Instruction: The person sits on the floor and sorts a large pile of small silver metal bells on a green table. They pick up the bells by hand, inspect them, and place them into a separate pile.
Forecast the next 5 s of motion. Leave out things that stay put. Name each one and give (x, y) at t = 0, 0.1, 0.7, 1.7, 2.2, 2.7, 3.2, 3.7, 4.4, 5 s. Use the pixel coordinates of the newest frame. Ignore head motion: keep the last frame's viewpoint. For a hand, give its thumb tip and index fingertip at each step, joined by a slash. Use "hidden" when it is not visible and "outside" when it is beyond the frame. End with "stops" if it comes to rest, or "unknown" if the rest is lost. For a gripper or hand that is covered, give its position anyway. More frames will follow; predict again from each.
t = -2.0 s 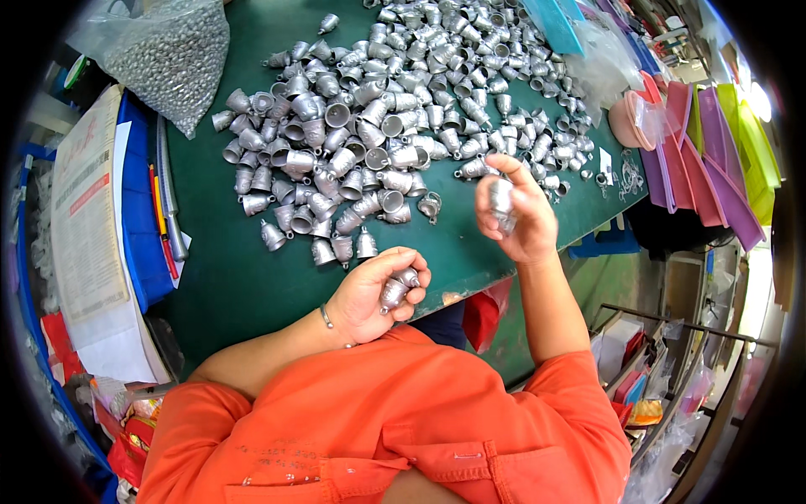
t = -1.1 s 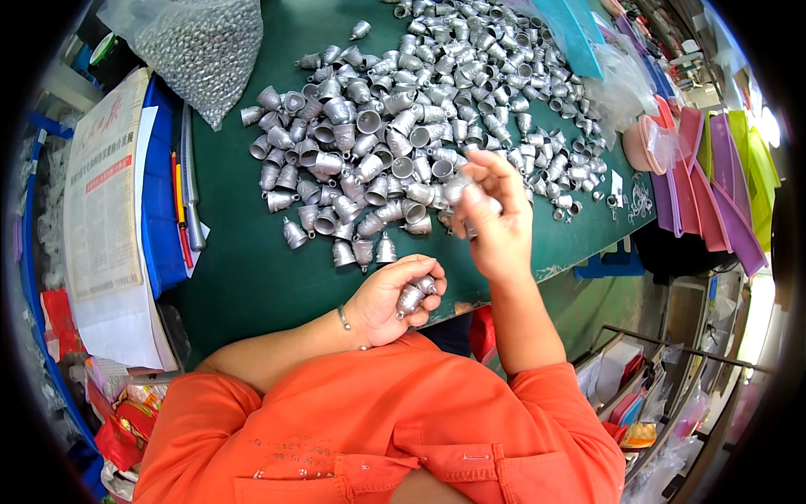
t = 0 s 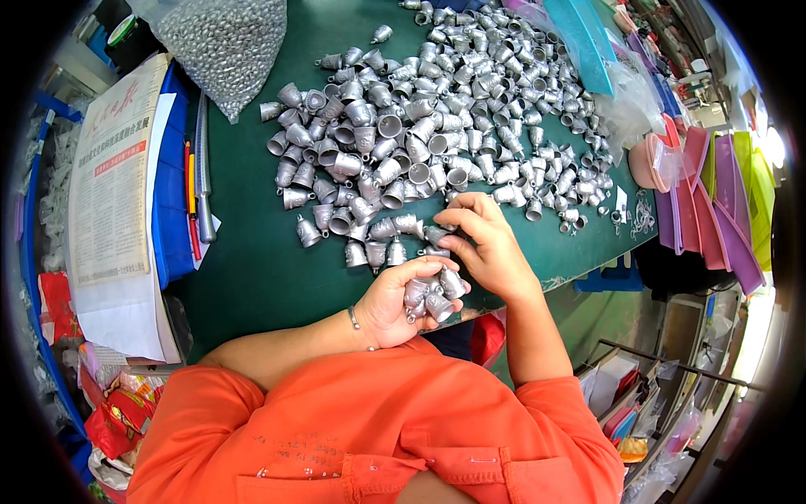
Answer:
handful of silver bells: (432, 295) (433, 295) (431, 296) (430, 295) (430, 296) (431, 295) (431, 297) (456, 235) (527, 314) hidden
small silver bell: (437, 236) (441, 241) (458, 229) hidden hidden hidden hidden hidden hidden hidden
small silver bell: (451, 197) (451, 197) (451, 197) (452, 206) (501, 222) (513, 204) (505, 212) hidden hidden hidden
left hand: (434, 261)/(454, 265) (434, 261)/(453, 265) (431, 261)/(452, 265) (429, 262)/(452, 265) (428, 261)/(450, 266) (429, 262)/(451, 264) (430, 263)/(454, 266) (468, 249)/(483, 225) (448, 257)/(456, 249) (411, 274)/(415, 277)
right hand: (450, 237)/(446, 218) (457, 238)/(453, 221) (460, 241)/(465, 222) (451, 217)/(470, 215) (505, 241)/(516, 203) (485, 196)/(494, 192) (481, 211)/(491, 182) (482, 216)/(454, 200) (547, 307)/(538, 297) (478, 264)/(487, 266)

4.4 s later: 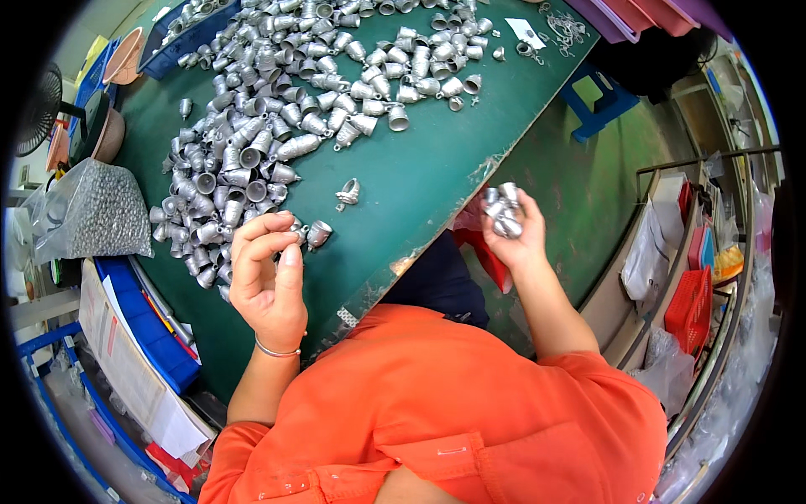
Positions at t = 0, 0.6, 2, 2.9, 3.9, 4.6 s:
handful of silver bells: hidden hidden (349, 315) (342, 307) (318, 324) (293, 329)
small silver bell: hidden hidden hidden hidden (283, 237) (289, 212)
left hand: (296, 248)/(293, 238) (300, 276)/(307, 275) (348, 286)/(359, 290) (335, 274)/(349, 282) (305, 301)/(321, 288) (281, 308)/(297, 294)
right hand: (520, 190)/(503, 186) (365, 218)/(378, 212) (318, 258)/(300, 236) (311, 268)/(293, 251) (295, 248)/(285, 201) (269, 228)/(256, 214)

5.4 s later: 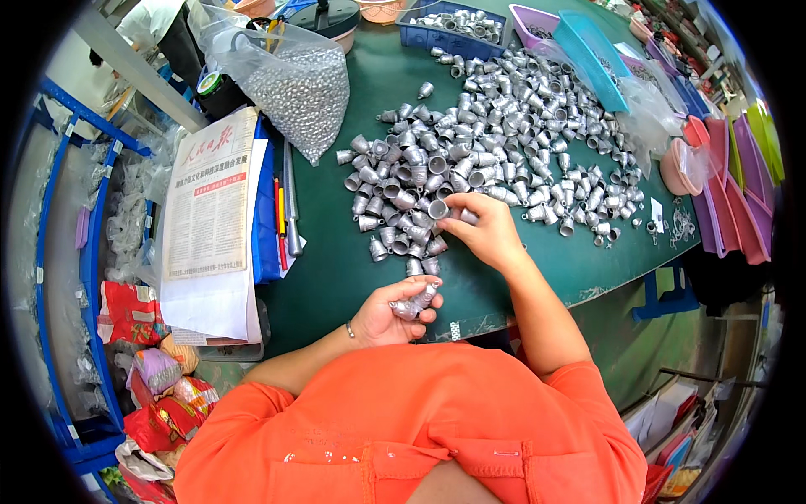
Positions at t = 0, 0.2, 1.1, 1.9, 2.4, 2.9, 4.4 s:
handful of silver bells: (413, 304) (406, 282) (409, 263) (441, 262) (565, 338) hidden hidden
small silver bell: (467, 217) (484, 236) (493, 234) hidden hidden hidden hidden
small silver bell: (438, 209) (459, 225) (463, 218) hidden hidden hidden hidden
left hand: (418, 283)/(437, 282) (409, 261)/(424, 253) (411, 235)/(423, 228) (434, 229)/(438, 216) (427, 241)/(434, 235) (400, 269)/(396, 248) (405, 271)/(411, 271)
right hand: (447, 224)/(447, 205) (458, 241)/(454, 222) (465, 233)/(466, 215) (449, 191)/(415, 222) (581, 325)/(569, 315) (598, 301)/(603, 297) (445, 259)/(458, 247)

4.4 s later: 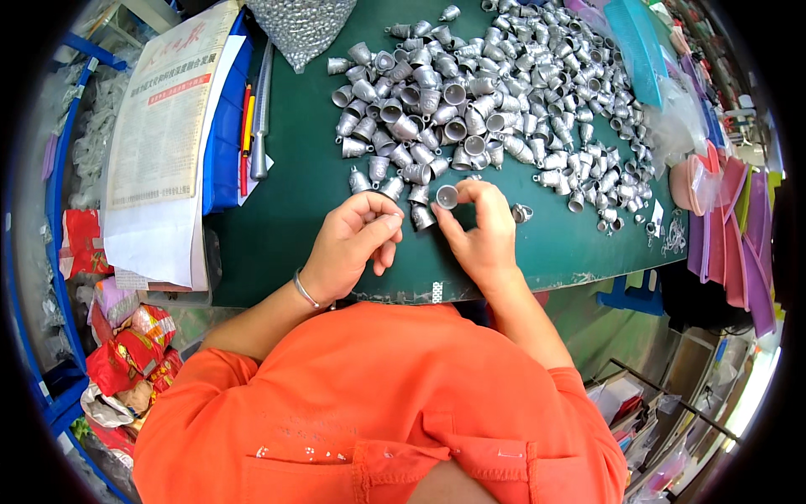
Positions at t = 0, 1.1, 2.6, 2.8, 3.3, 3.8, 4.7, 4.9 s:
handful of silver bells: hidden (352, 216) (393, 257) (389, 248) (385, 256) (392, 261) stops
small silver bell: hidden hidden (413, 233) (412, 231) (407, 238) (407, 263) (417, 270) (418, 266)
small silver bell: hidden hidden (417, 180) (416, 178) (446, 203) (395, 230) (402, 248) hidden
small silver bell: hidden hidden hidden hidden (441, 164) (441, 164) (463, 203) (379, 245)
left hand: (393, 216)/(399, 215) (344, 194)/(359, 213) (398, 227)/(428, 228) (405, 234)/(420, 221) (389, 222)/(405, 230) (386, 216)/(415, 240) (392, 214)/(427, 237) (386, 203)/(426, 237)
right hand: (440, 207)/(459, 197) (441, 229)/(432, 211) (436, 219)/(426, 214) (430, 194)/(429, 175) (449, 219)/(454, 191) (444, 244)/(420, 232) (475, 182)/(459, 195) (430, 202)/(429, 200)

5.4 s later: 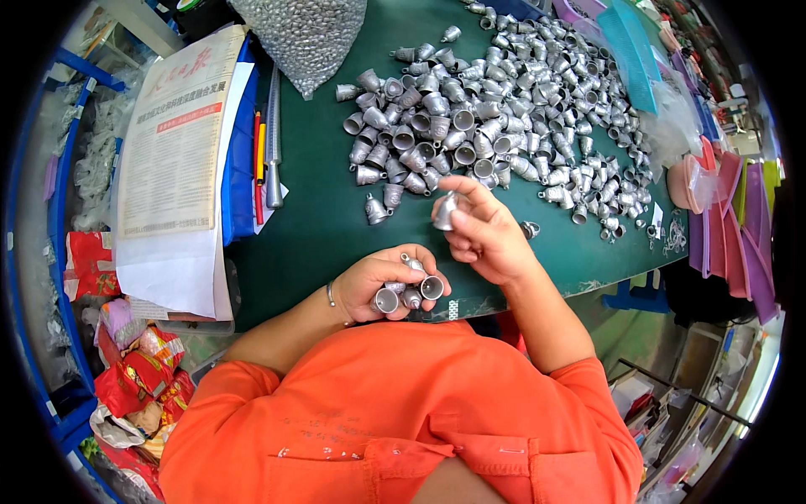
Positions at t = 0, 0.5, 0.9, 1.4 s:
small silver bell: (445, 212) (418, 270) hidden hidden
small silver bell: hidden hidden (417, 172) (470, 203)
left hand: (419, 269)/(430, 269) (406, 229)/(439, 257) (417, 246)/(429, 263) (409, 242)/(427, 261)
right hand: (454, 217)/(442, 197) (425, 226)/(435, 214) (417, 189)/(424, 162) (480, 187)/(464, 191)

